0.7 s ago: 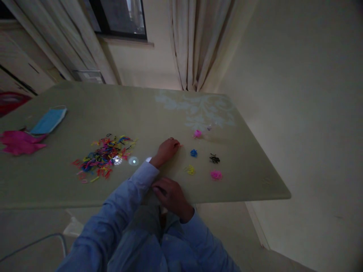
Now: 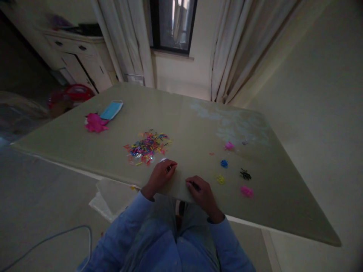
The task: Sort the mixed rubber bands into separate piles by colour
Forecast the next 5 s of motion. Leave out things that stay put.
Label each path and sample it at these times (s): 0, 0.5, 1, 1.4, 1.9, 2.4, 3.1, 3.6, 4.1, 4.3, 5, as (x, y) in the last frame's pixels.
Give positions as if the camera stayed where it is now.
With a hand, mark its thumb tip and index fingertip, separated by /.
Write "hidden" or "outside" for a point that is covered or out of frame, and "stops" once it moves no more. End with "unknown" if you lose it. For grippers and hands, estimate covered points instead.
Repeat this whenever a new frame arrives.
pink rubber band: hidden hidden hidden hidden (169, 144) (173, 149) (198, 173) (253, 195) (252, 195) hidden hidden
left hand: (175, 166)/(177, 166) (173, 172)/(176, 172) (173, 172)/(176, 172) (173, 172)/(176, 173) (173, 172)/(176, 172) (173, 172)/(176, 173) (172, 171)/(175, 171) (174, 172)/(174, 171) (173, 171)/(173, 170) (173, 170)/(174, 170) (157, 153)/(160, 150)
right hand: (188, 183)/(185, 183) (172, 153)/(169, 151) (168, 147)/(167, 148) (170, 147)/(168, 147) (170, 146)/(170, 146) (173, 151)/(174, 150) (203, 175)/(202, 171) (254, 195)/(253, 195) (255, 196)/(253, 194) (236, 191)/(234, 189) (193, 180)/(191, 179)

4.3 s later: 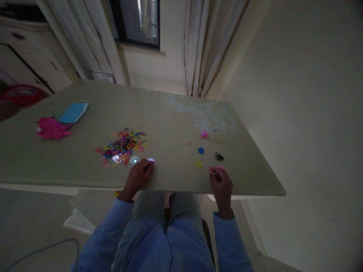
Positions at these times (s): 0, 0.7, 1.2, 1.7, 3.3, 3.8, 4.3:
pink rubber band: hidden hidden (139, 148) (139, 146) (222, 167) (220, 167) hidden
left hand: (153, 165)/(154, 165) (134, 151)/(138, 148) (135, 148)/(138, 149) (137, 147)/(139, 149) (219, 166)/(219, 169) (217, 167)/(219, 168) (184, 161)/(186, 160)
right hand: (211, 171)/(209, 170) (173, 170)/(171, 169) stops

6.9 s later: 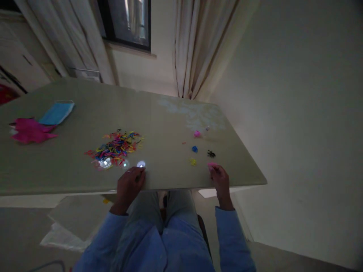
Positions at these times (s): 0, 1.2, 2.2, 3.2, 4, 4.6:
orange rubber band: hidden hidden (131, 146) (180, 145) stops
left hand: (144, 172)/(145, 170) (134, 164)/(134, 160) (132, 145)/(132, 148) (178, 145)/(179, 146) (183, 141)/(181, 143) (179, 141)/(178, 142)
right hand: (209, 167)/(209, 167) (179, 173)/(176, 173) stops

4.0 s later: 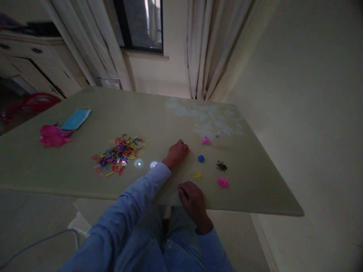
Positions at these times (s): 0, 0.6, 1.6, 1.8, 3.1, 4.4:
orange rubber band: hidden hidden hidden hidden (155, 157) (182, 156)
left hand: (189, 149)/(187, 151) (184, 148)/(183, 149) (148, 177)/(150, 178) (149, 178)/(152, 178) (146, 177)/(148, 178) (146, 175)/(148, 176)
right hand: (180, 188)/(177, 189) (180, 188)/(177, 189) (162, 171)/(161, 171) (145, 158)/(143, 155) (160, 162)/(163, 166) (174, 172)/(173, 172)

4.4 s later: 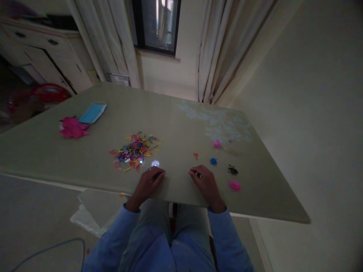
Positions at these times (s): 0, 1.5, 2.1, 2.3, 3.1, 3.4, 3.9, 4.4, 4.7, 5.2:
orange rubber band: hidden (132, 167) (169, 171) (182, 165) (194, 156) hidden hidden hidden hidden hidden
orange rubber band: hidden hidden hidden hidden hidden hidden hidden (141, 162) (140, 162) (175, 148)
left hand: (164, 173)/(164, 174) (133, 168)/(135, 170) (168, 176)/(168, 177) (182, 165)/(180, 169) (191, 153)/(192, 156) (177, 163)/(177, 163) (163, 181)/(165, 180) (163, 184)/(163, 184) stops
right hand: (190, 172)/(189, 172) (181, 184)/(179, 185) (181, 184)/(179, 185) (181, 185)/(179, 185) (181, 186)/(178, 186) (181, 185)/(179, 186) (169, 167)/(167, 165) (141, 164)/(140, 163) (141, 163)/(141, 165) (170, 153)/(159, 161)

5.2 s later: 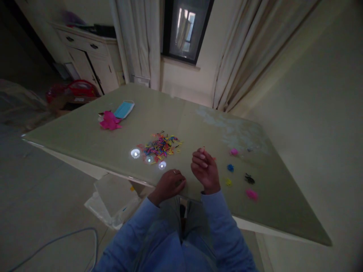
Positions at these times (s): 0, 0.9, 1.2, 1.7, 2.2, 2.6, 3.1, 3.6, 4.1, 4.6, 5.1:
orange rubber band: (204, 149) (220, 160) (213, 160) hidden hidden hidden hidden hidden hidden hidden hidden
orange rubber band: hidden hidden hidden hidden hidden (158, 160) (164, 158) (195, 162) (213, 159) hidden hidden
left hand: (185, 181)/(185, 182) (185, 179)/(184, 181) (185, 178)/(183, 180) (172, 168)/(171, 167) (159, 163)/(159, 162) (158, 163)/(159, 162) (166, 160)/(164, 164) (198, 165)/(194, 168) (212, 159)/(212, 161) (208, 156)/(207, 158) (187, 174)/(189, 174)
right hand: (198, 153)/(187, 159) (222, 163)/(221, 164) (218, 161)/(216, 163) (202, 182)/(199, 182) (202, 181)/(200, 182) (202, 181)/(200, 182) (203, 181)/(201, 182) (204, 181)/(201, 182) (204, 182)/(200, 182) (204, 182)/(200, 182) (202, 174)/(200, 172)

